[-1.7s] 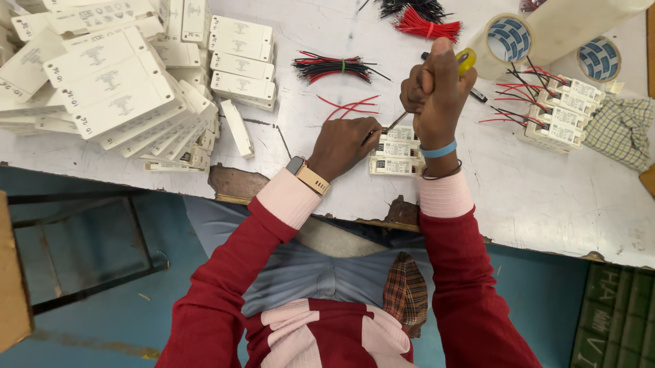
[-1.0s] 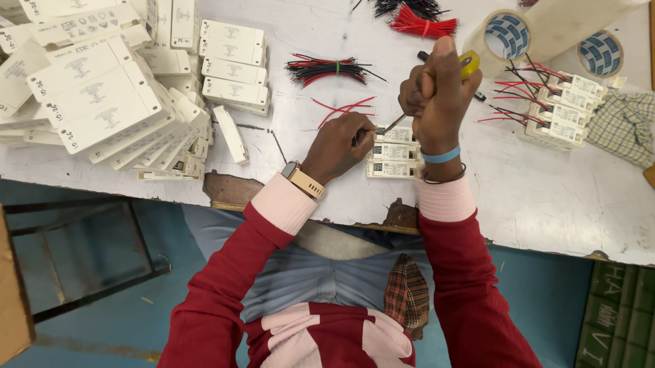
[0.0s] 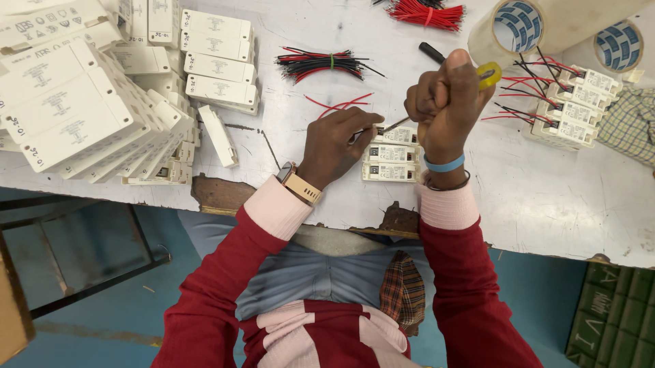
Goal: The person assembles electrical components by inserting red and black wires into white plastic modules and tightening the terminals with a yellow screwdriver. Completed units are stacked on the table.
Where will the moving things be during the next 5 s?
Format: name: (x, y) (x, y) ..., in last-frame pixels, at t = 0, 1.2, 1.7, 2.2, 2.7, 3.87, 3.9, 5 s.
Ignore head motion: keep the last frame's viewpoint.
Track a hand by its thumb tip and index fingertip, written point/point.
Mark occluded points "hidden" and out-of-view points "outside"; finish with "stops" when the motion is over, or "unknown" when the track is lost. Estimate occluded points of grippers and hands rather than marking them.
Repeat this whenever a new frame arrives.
yellow-handled screwdriver: (448, 98) (468, 98) (458, 97) (464, 100) (454, 95) (490, 96) (504, 93) (562, 194)
white plastic module: (394, 135) (394, 135) (394, 135) (394, 135) (394, 135) (398, 127) (397, 127) (551, 153)
short black wire: (356, 134) (350, 125) hidden hidden hidden (363, 134) (363, 134) (524, 124)
short red wire: (341, 105) (351, 98) (367, 124) (369, 123) (377, 126) (365, 129) (365, 130) (516, 122)
left hand: (371, 129)/(378, 120) (347, 100)/(344, 97) (363, 127)/(364, 116) (360, 120)/(357, 115) (374, 116)/(368, 111) (363, 133)/(358, 128) (360, 134)/(355, 129) (357, 158)/(355, 154)
right hand: (462, 57)/(455, 97) (525, 68)/(480, 105) (492, 60)/(461, 106) (494, 65)/(468, 110) (468, 58)/(461, 93) (568, 70)/(507, 99) (579, 68)/(515, 97) (546, 167)/(552, 155)

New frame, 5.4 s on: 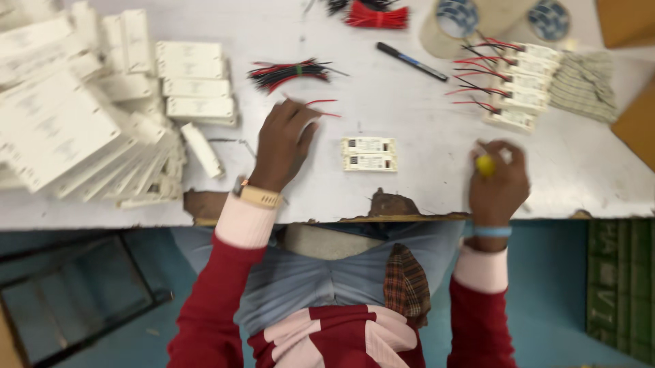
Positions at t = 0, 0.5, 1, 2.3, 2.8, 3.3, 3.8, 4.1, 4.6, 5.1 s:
yellow-handled screwdriver: (497, 178) (420, 180) (417, 179) (385, 129) (386, 127) (375, 129) (367, 72) (394, 77) (402, 91) (409, 146)
white plastic module: (369, 163) (368, 157) (364, 157) (352, 157) stops
bundle of red and black wires: (293, 72) (293, 72) (293, 72) (293, 72) (293, 72) (293, 72) (293, 72) (296, 66) (310, 71) (301, 77)
short red wire: (315, 102) (317, 118) (319, 137) (323, 149) (323, 153) (318, 160) (292, 166) stops
short black wire: hidden hidden hidden hidden hidden hidden (319, 60) (336, 66) (348, 77) (341, 142)
left hand: (314, 127)/(316, 115) (316, 114)/(314, 112) (331, 134)/(326, 129) (338, 159)/(332, 152) (337, 155)/(328, 151) (343, 154)/(332, 154) (342, 156)/(332, 147) (339, 156)/(332, 154) (306, 70)/(316, 59) (332, 151)/(334, 143)
right hand: (473, 154)/(478, 142) (389, 171)/(380, 153) (379, 168)/(380, 148) (432, 108)/(395, 135) (431, 100)/(396, 133) (415, 91)/(388, 125) (328, 71)/(336, 63) (356, 75)/(361, 71) (369, 89)/(374, 84) (364, 142)/(371, 134)

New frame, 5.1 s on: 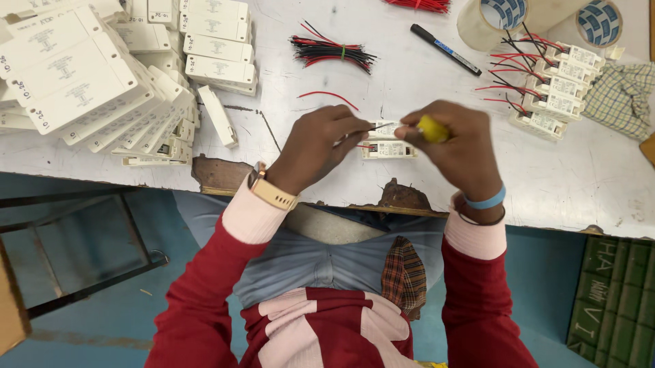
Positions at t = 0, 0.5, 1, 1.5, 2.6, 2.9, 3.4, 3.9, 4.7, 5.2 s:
yellow-handled screwdriver: (448, 141) (435, 124) (432, 122) (424, 125) (548, 203) (499, 216) (579, 169) (482, 198) (479, 75) (430, 70)
white plastic module: (385, 129) (385, 129) (385, 129) (385, 129) hidden hidden hidden (460, 138) (388, 120) (388, 120)
white plastic module: (389, 149) (389, 149) (389, 149) (389, 149) (534, 166) (482, 182) (553, 129) (556, 123) stops
short red wire: (360, 146) (360, 146) (360, 146) (363, 139) (509, 145) (449, 175) (515, 98) (502, 107) stops
short red wire: (330, 94) (330, 94) (330, 94) (330, 94) (371, 119) (374, 117) (373, 114) (376, 112) (359, 118) (357, 118)
short black wire: (377, 127) (363, 142) (365, 142) (363, 145) (495, 142) (434, 174) (513, 95) stops
left hand: (364, 136)/(368, 128) (359, 154)/(353, 151) (360, 155)/(353, 152) (352, 155)/(350, 154) (356, 117)/(355, 115) (353, 116)/(355, 115) (360, 117)/(359, 113) (364, 115)/(363, 110) (365, 120)/(358, 115) (365, 123)/(358, 120)
right hand: (401, 131)/(409, 124) (493, 98)/(442, 132) (476, 97)/(436, 131) (450, 102)/(424, 132) (524, 176)/(539, 159) (476, 190)/(486, 177) (558, 138)/(575, 129) (466, 173)/(469, 162) (571, 50)/(487, 83) (471, 19)/(439, 79)

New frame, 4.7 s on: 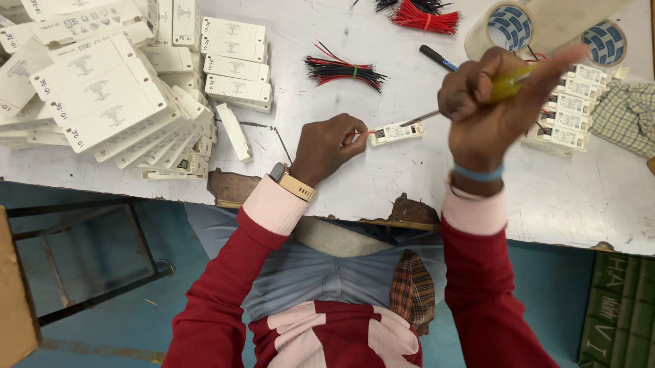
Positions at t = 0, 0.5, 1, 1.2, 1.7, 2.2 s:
yellow-handled screwdriver: (476, 96) (429, 90) (428, 88) (418, 95) (452, 94) (430, 88)
short red wire: (360, 134) (359, 135) (360, 132) (360, 133) (362, 140) (347, 127)
left hand: (366, 136)/(360, 131) (367, 138)/(360, 136) (368, 136)/(359, 135) (368, 134)/(360, 134) (366, 140)/(361, 136) (338, 75)/(346, 64)
right hand: (563, 75)/(483, 103) (467, 43)/(437, 98) (456, 51)/(431, 100) (438, 60)/(420, 102) (447, 47)/(435, 87) (400, 81)/(408, 78)

